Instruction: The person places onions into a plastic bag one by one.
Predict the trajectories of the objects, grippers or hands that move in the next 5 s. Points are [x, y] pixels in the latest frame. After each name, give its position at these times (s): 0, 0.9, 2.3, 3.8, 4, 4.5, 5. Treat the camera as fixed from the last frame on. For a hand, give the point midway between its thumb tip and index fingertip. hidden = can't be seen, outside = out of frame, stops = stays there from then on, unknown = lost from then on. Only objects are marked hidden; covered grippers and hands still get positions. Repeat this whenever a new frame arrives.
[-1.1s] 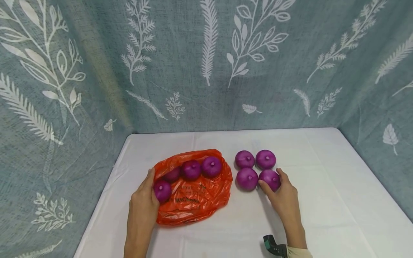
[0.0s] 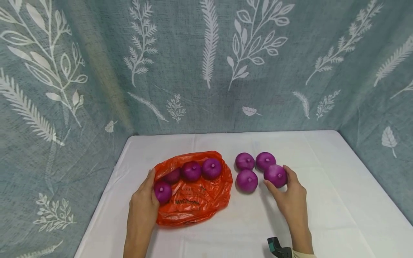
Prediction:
purple onion: [276, 176] [242, 166] [192, 183] [182, 189] stops
right hand: [265, 172] [232, 164] [180, 179] [171, 185] stops

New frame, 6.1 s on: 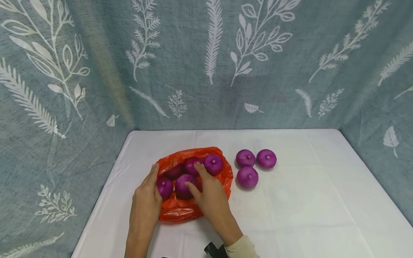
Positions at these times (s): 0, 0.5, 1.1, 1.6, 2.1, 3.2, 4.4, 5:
right hand: [183, 172] [209, 153] [248, 149] [258, 155] [257, 156] [257, 153] stops

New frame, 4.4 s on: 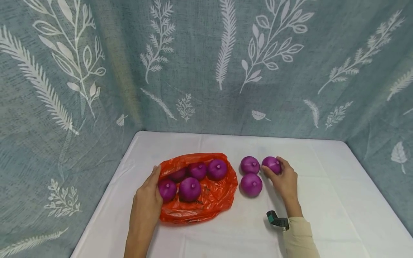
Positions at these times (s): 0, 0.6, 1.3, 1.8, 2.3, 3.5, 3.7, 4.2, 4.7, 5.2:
purple onion: [272, 166] [273, 164] [267, 150] [260, 150] [247, 159] [225, 172] [221, 175] [215, 179] [212, 183] [210, 186]
right hand: [261, 161] [262, 158] [257, 147] [250, 147] [235, 157] [213, 169] [209, 171] [203, 176] [199, 180] [198, 182]

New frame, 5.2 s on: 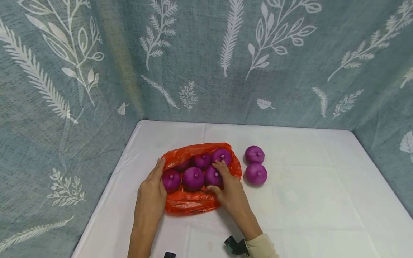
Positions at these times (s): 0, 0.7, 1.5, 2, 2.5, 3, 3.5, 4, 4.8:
right hand: [202, 173] [202, 175] [206, 170] [233, 159] [253, 163] [252, 168] [248, 170] stops

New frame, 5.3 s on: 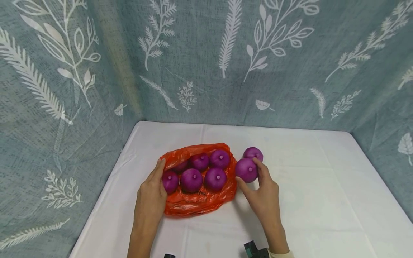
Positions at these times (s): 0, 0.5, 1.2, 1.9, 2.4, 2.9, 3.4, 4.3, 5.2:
purple onion: [247, 170] [225, 174] [199, 183] [178, 195] [176, 198] [176, 200] [177, 200] stops
right hand: [235, 167] [215, 171] [189, 180] [167, 192] [165, 194] [167, 196] [168, 197] [173, 191] [216, 153]

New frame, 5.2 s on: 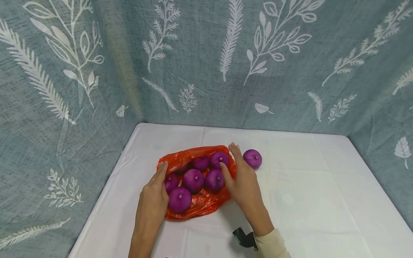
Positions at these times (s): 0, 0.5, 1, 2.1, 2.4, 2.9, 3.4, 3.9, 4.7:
purple onion: [252, 159] [252, 159] [252, 159] [251, 158] [251, 158] [250, 159] [252, 157] [253, 148] [238, 155]
right hand: [217, 154] [239, 148] [244, 154] [243, 154] [243, 154] [241, 155] [241, 154] [241, 147] [225, 154]

